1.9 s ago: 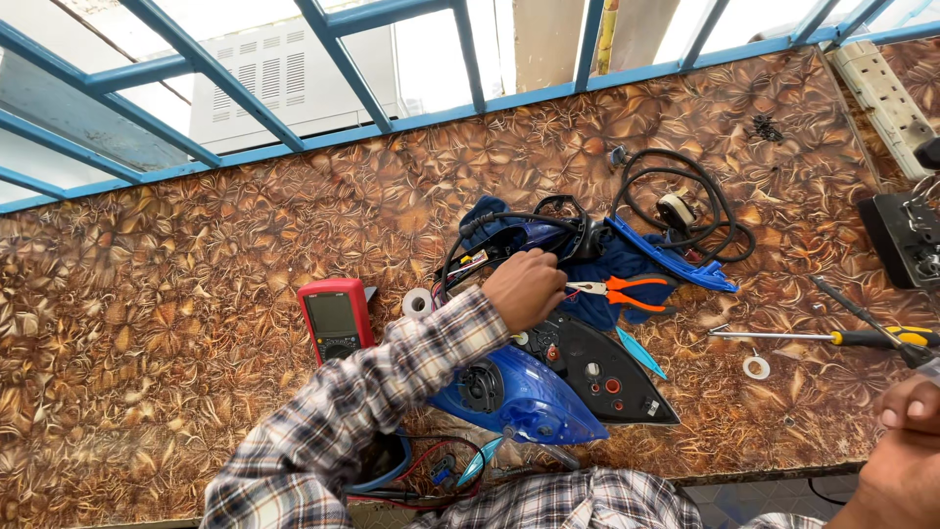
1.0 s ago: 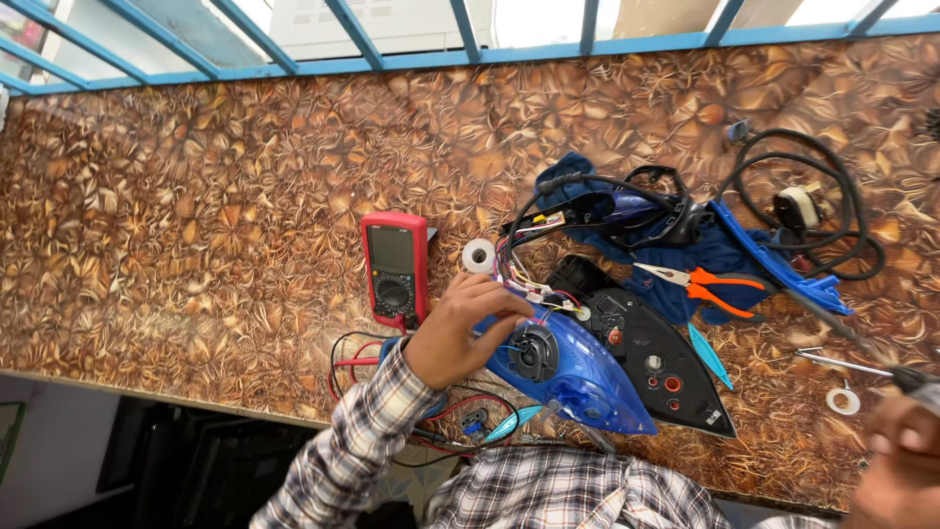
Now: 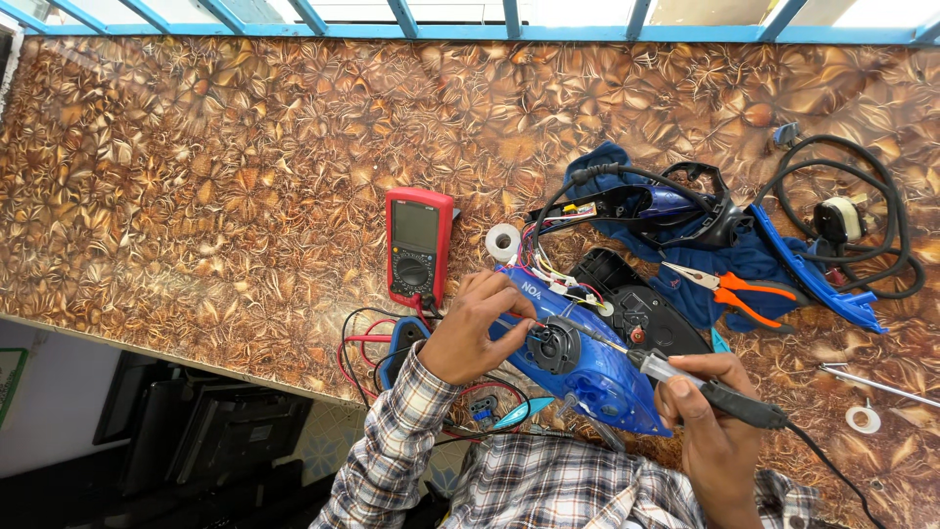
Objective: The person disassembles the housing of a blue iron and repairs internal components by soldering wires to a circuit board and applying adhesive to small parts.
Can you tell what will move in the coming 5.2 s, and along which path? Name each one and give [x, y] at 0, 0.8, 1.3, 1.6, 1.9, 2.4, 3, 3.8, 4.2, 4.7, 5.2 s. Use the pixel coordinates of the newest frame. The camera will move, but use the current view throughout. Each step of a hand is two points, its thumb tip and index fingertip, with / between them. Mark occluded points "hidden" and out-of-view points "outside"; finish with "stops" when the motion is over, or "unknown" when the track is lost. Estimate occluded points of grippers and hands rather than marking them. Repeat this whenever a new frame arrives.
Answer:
soldering iron with black handle: [661, 369] [648, 372] [645, 369] [662, 359] [657, 356] [651, 355] [649, 357] [667, 329] [660, 341] [671, 373] [671, 346]
small component with thin red and blue wires: [536, 325] [535, 325] [534, 324] [534, 323] [535, 322] [535, 321] [533, 320] [532, 313] [532, 304] [534, 306] [536, 330]
left hand: [535, 321]/[529, 321] [530, 320]/[527, 319] [530, 318]/[529, 320] [529, 318]/[528, 321] [529, 317]/[526, 319] [528, 314]/[527, 318] [524, 314]/[525, 317] [524, 304]/[526, 313] [520, 292]/[524, 309] [524, 295]/[527, 311] [519, 324]/[524, 335]
right hand: [680, 380]/[675, 369] [664, 381]/[659, 370] [665, 377]/[660, 368] [686, 360]/[672, 357] [687, 352]/[669, 353] [677, 351]/[663, 352] [676, 353]/[661, 353] [706, 312]/[682, 329] [692, 319]/[676, 341] [710, 350]/[695, 367] [707, 325]/[692, 344]

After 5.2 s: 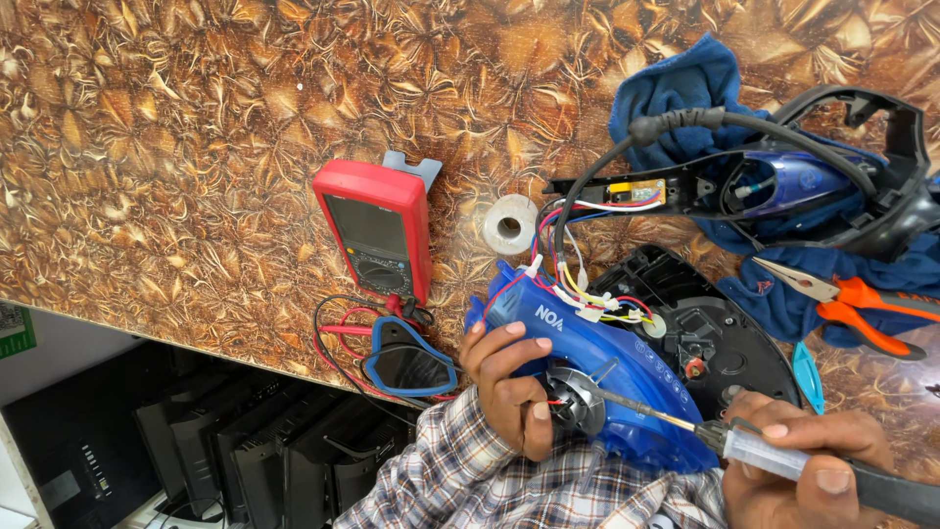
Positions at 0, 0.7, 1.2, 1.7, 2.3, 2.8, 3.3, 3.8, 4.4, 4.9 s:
soldering iron with black handle: [752, 448] [706, 391] [641, 349] [700, 352] [712, 340] [713, 350] [701, 356] [713, 368] [775, 406] [761, 517]
round black and silver dial assembly: [574, 400] [586, 402] [555, 376] [581, 360] [590, 349] [591, 364] [591, 365] [595, 370] [595, 376] [586, 368]
small component with thin red and blue wires: [555, 403] hidden hidden [533, 416] [559, 411] [568, 445] [593, 459] [593, 455] [590, 455] [584, 448]
left hand: [532, 410]/[539, 398] [524, 395]/[535, 376] [503, 402]/[517, 380] [504, 418]/[516, 402] [545, 417]/[553, 410] [558, 457]/[550, 447] [584, 474]/[569, 457] [585, 466]/[563, 461] [587, 457]/[571, 462] [582, 448]/[564, 461]
right hand: [827, 457]/[783, 437] [694, 431]/[674, 405] [574, 409]/[587, 380] [607, 399]/[646, 381] [620, 383]/[651, 368] [620, 387]/[644, 373] [619, 389]/[639, 376] [623, 397]/[646, 391] [664, 444]/[702, 417] outside/[763, 528]

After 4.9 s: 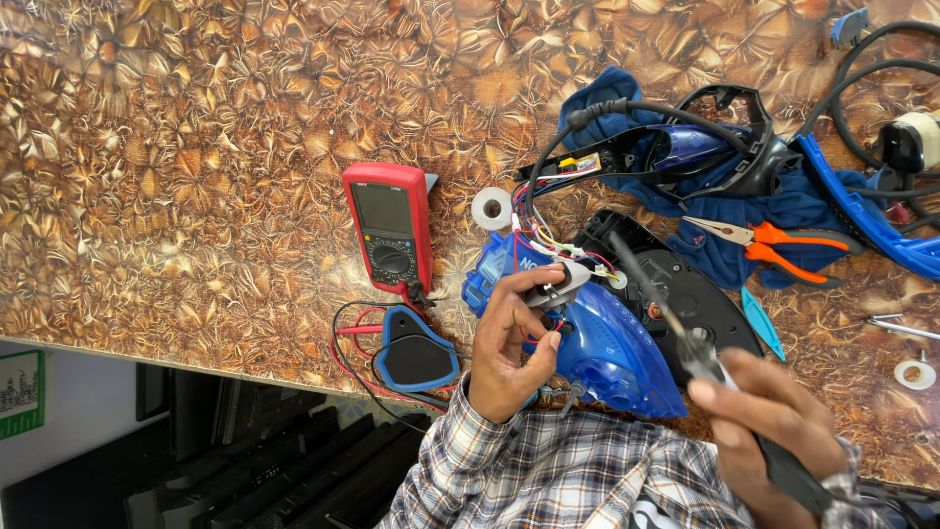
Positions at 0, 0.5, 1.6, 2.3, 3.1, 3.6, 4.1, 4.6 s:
soldering iron with black handle: [708, 370] [662, 429] [660, 423] [658, 421] [658, 423] [689, 414] [718, 401] [723, 397]
right hand: [722, 411]/[712, 381] [664, 458]/[682, 458] [665, 457]/[682, 451] [664, 453]/[681, 444] [662, 456]/[678, 446] [694, 451]/[716, 445] [727, 434]/[747, 431] [731, 424]/[744, 424]

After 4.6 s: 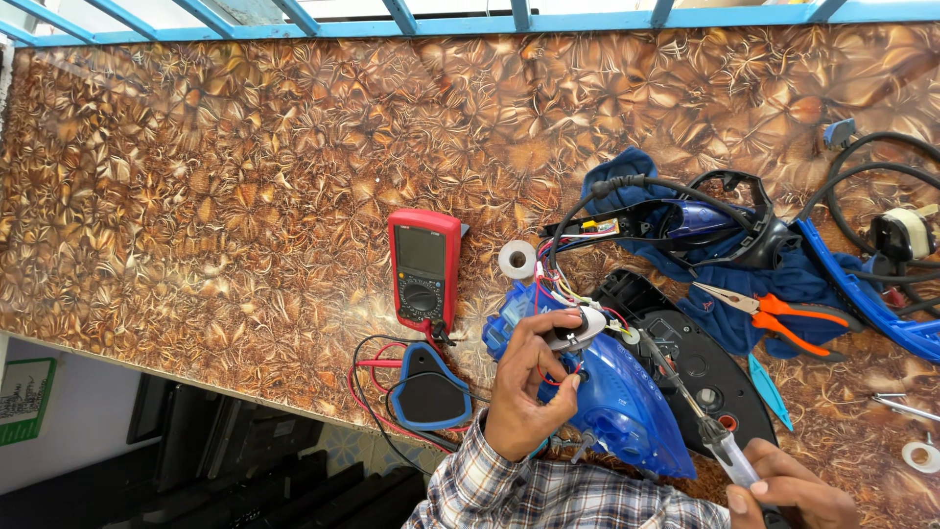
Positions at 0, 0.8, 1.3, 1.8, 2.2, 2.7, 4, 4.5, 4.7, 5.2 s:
soldering iron with black handle: [730, 454] [730, 454] [732, 455] [733, 452] [734, 454] [733, 453] [686, 469] stops
right hand: [738, 483]/[751, 483] [736, 493]/[755, 482] [740, 494]/[751, 481] [741, 504]/[755, 474] [740, 501]/[755, 476] [741, 492]/[754, 475] [702, 511]/[707, 496] stops

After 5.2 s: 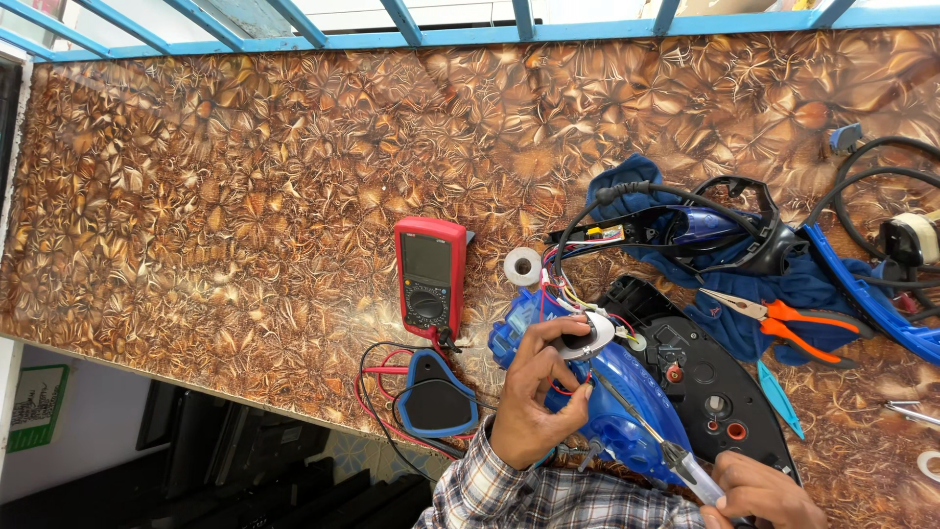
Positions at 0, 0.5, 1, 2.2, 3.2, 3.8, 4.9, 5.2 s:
soldering iron with black handle: [695, 475] [693, 475] [693, 476] [700, 472] [755, 436] [763, 442] [760, 432] [763, 431]
right hand: [715, 514]/[718, 499] [711, 516]/[713, 501] [709, 516]/[712, 502] [711, 513]/[727, 519] [757, 469]/[769, 459] [774, 471]/[784, 474] [771, 464]/[777, 469] [773, 463]/[784, 462]

